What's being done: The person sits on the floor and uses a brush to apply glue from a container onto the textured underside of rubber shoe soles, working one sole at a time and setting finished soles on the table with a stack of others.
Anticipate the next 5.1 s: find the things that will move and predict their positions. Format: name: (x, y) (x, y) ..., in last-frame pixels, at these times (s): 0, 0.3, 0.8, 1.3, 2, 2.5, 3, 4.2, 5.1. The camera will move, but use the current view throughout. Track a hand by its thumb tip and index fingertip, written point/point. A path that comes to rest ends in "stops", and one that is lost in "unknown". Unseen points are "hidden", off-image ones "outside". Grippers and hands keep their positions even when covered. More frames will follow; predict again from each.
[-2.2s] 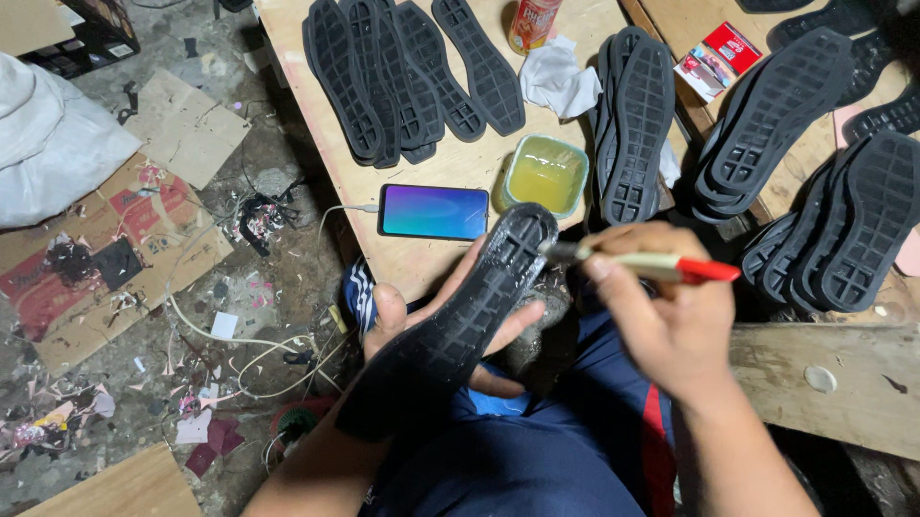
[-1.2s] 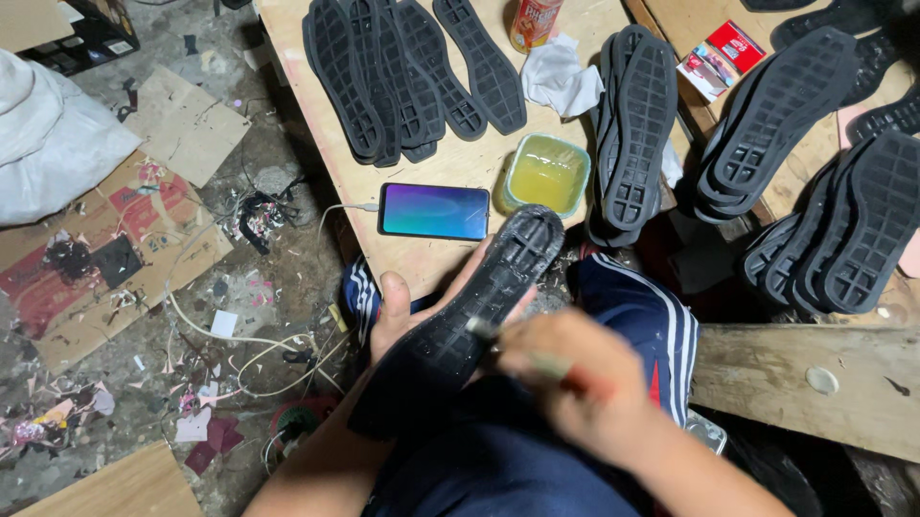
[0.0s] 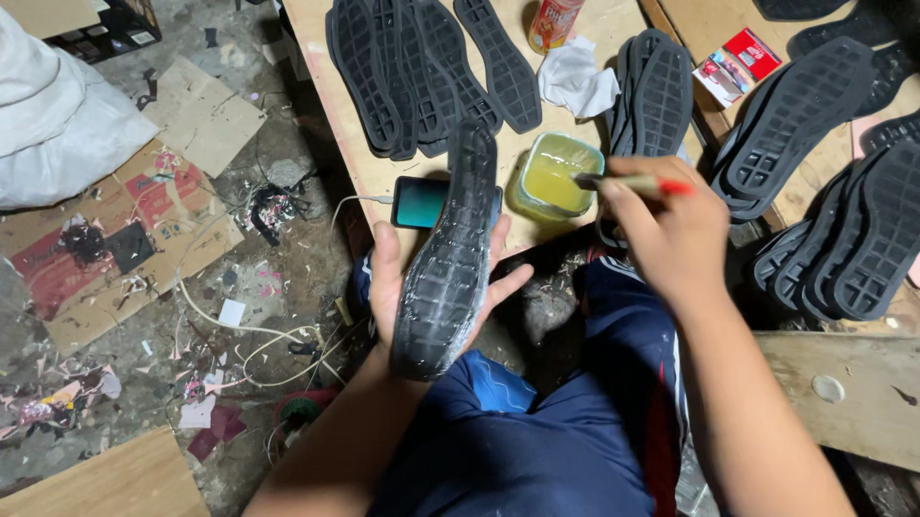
black rubber shoe sole: (453, 254) (440, 261) (455, 244) (520, 224) (533, 245) (525, 246) (544, 239) (478, 215) (469, 219)
red-tipped glue brush: (632, 185) (579, 168) (629, 196) (553, 361) (549, 369) (627, 297) (561, 330) (681, 255) (631, 206)
left hand: (374, 227)/(477, 197) (358, 238)/(468, 210) (373, 222)/(476, 198) (431, 197)/(538, 178) (443, 211)/(553, 193) (437, 207)/(545, 192) (467, 206)/(553, 190) (392, 188)/(481, 148) (379, 201)/(467, 161)
right hand: (614, 194)/(619, 179) (567, 177)/(575, 164) (613, 189)/(611, 188) (526, 336)/(529, 317) (527, 340)/(527, 326) (561, 315)/(567, 307) (531, 320)/(541, 301) (625, 245)/(630, 229) (627, 197)/(625, 198)

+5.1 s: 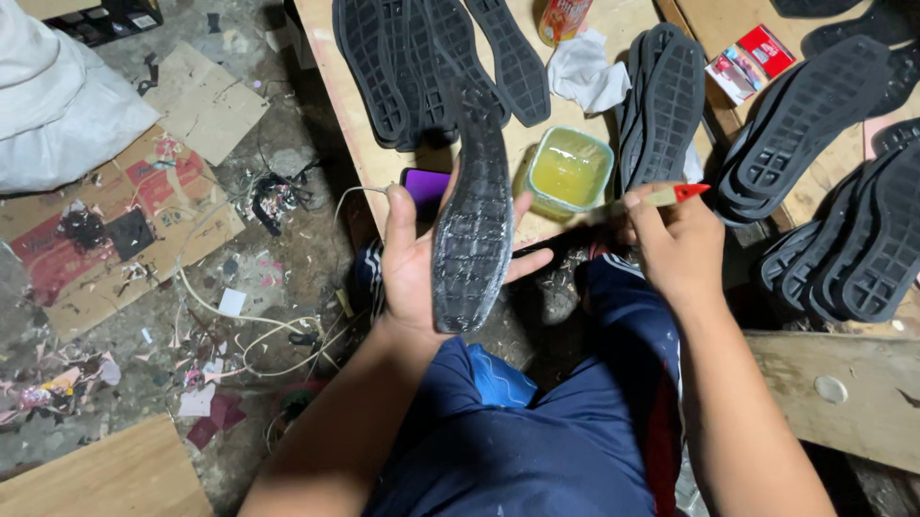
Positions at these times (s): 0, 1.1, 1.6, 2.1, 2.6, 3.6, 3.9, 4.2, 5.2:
black rubber shoe sole: (476, 213) (535, 217) (533, 212) (527, 210) (507, 212) (459, 227) (437, 245) (430, 239) (488, 272)
red-tipped glue brush: (640, 203) (577, 346) (589, 379) (606, 383) (575, 416) (612, 179) (591, 164) (631, 186) (583, 373)
left hand: (385, 193)/(475, 154) (448, 182)/(543, 152) (439, 179)/(538, 147) (422, 177)/(536, 143) (401, 186)/(504, 139) (305, 220)/(477, 177) (272, 245)/(456, 194) (307, 225)/(474, 181) (394, 230)/(528, 223)
right hand: (635, 194)/(633, 195) (543, 353)/(548, 329) (563, 393)/(563, 367) (581, 392)/(580, 378) (550, 395)/(559, 383) (602, 184)/(610, 169) (583, 171)/(590, 156) (616, 190)/(615, 183) (550, 376)/(558, 358)

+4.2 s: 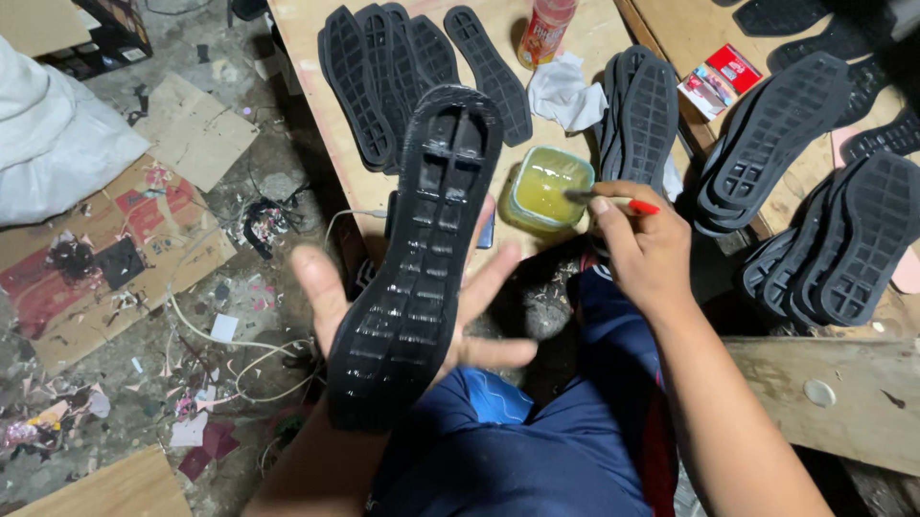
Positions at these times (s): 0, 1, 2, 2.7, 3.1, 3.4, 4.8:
black rubber shoe sole: (417, 261) (476, 291) (477, 324) (471, 344) (459, 364) (460, 369) (535, 282)
red-tipped glue brush: (612, 201) (572, 388) (619, 336) (676, 336) (690, 290) (689, 275) (577, 362)
left hand: (295, 252)/(457, 204) (382, 253)/(514, 241) (394, 263)/(507, 235) (392, 285)/(519, 267) (390, 310)/(511, 278) (387, 321)/(512, 291) (445, 222)/(561, 214)
right hand: (599, 206)/(597, 199) (540, 392)/(547, 374) (592, 334)/(603, 310) (627, 332)/(637, 313) (642, 287)/(654, 274) (640, 271)/(648, 266) (560, 349)/(562, 333)

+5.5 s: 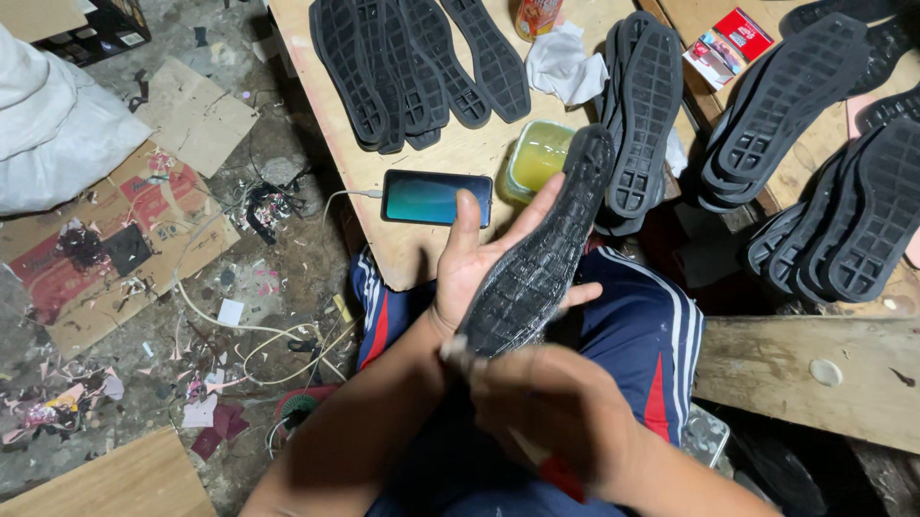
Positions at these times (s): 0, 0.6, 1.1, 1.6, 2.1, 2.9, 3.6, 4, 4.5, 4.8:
black rubber shoe sole: (543, 248) (526, 199) (557, 201) (559, 206) (548, 209) (515, 303) (432, 324) (412, 319) (431, 332) (444, 341)
red-tipped glue brush: (517, 424) (545, 425) (547, 372) (553, 376) (600, 363) (709, 285) (596, 170) (568, 163) (614, 215) (644, 282)
left hand: (454, 191)/(566, 184) (423, 149)/(537, 118) (460, 148)/(567, 131) (464, 145)/(575, 131) (439, 156)/(563, 129) (406, 245)/(550, 244) (292, 290)/(449, 236) (295, 299)/(437, 239) (363, 290)/(450, 252) (387, 301)/(477, 262)
right hand: (514, 406)/(501, 375) (513, 410)/(511, 369) (528, 383)/(521, 357) (540, 387)/(529, 365) (571, 364)/(575, 347) (686, 282)/(693, 261) (585, 181)/(595, 162) (559, 172)/(570, 157) (601, 222)/(604, 207) (620, 293)/(630, 274)

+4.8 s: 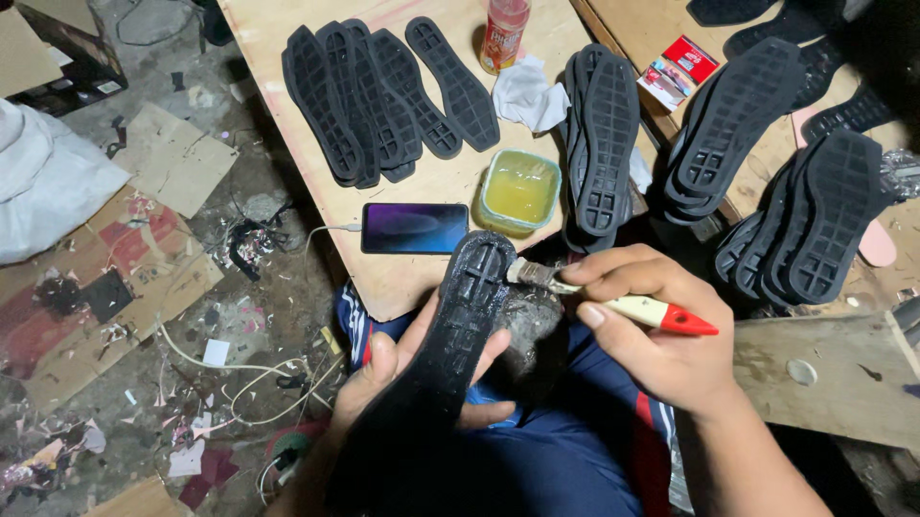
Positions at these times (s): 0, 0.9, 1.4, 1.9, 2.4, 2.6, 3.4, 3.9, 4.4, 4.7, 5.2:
black rubber shoe sole: (427, 371) (430, 370) (445, 385) (445, 367) (455, 337) (461, 315) (485, 270) (471, 303) (445, 326) (421, 309) (421, 291)
red-tipped glue brush: (614, 300) (595, 363) (621, 292) (644, 300) (594, 342) (567, 400) (565, 404) (639, 370) (613, 233) (545, 182) (577, 198)
left hand: (368, 336)/(455, 289) (370, 343)/(463, 295) (387, 353)/(480, 318) (383, 324)/(479, 295) (382, 290)/(486, 259) (377, 266)/(486, 233) (388, 211)/(500, 180) (398, 247)/(488, 215) (362, 283)/(459, 244) (333, 287)/(438, 247) (329, 267)/(439, 225)
right hand: (592, 311)/(599, 294) (564, 354)/(569, 336) (596, 300)/(606, 285) (616, 297)/(624, 281) (572, 351)/(579, 336) (548, 391)/(551, 374) (561, 418)/(565, 401) (652, 364)/(633, 348) (604, 245)/(607, 225) (534, 194)/(541, 176) (570, 205)/(567, 194)

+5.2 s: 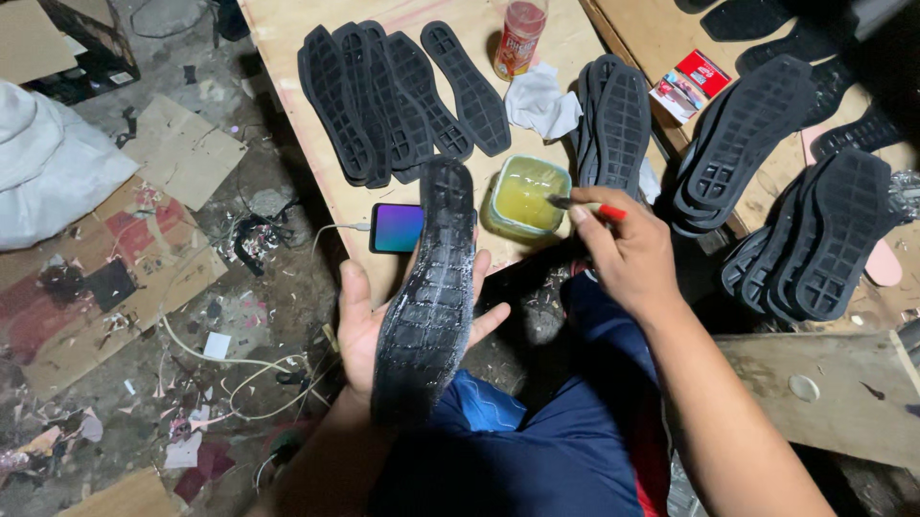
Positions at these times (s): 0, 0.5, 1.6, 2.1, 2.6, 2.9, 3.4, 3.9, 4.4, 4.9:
black rubber shoe sole: (430, 293) (470, 292) (468, 273) (467, 253) (494, 275) (502, 283) (480, 306) (532, 354) (544, 347) (524, 343)
red-tipped glue brush: (586, 207) (597, 280) (592, 354) (542, 424) (640, 330) (615, 349) (645, 362) (672, 361) (676, 343) (669, 344)
left hand: (340, 266)/(450, 228) (375, 264)/(488, 226) (372, 239)/(485, 209) (371, 226)/(472, 183) (394, 237)/(512, 216) (410, 247)/(524, 224) (397, 258)/(508, 231) (471, 284)/(554, 310) (474, 392)/(499, 349) (440, 391)/(459, 346)
right hand: (579, 213)/(577, 202) (584, 287)/(601, 264) (550, 364)/(561, 345) (518, 433)/(516, 396) (597, 332)/(608, 309) (575, 338)/(577, 318) (645, 364)/(611, 359) (705, 311)/(662, 345) (715, 303)/(664, 331) (703, 298)/(654, 335)

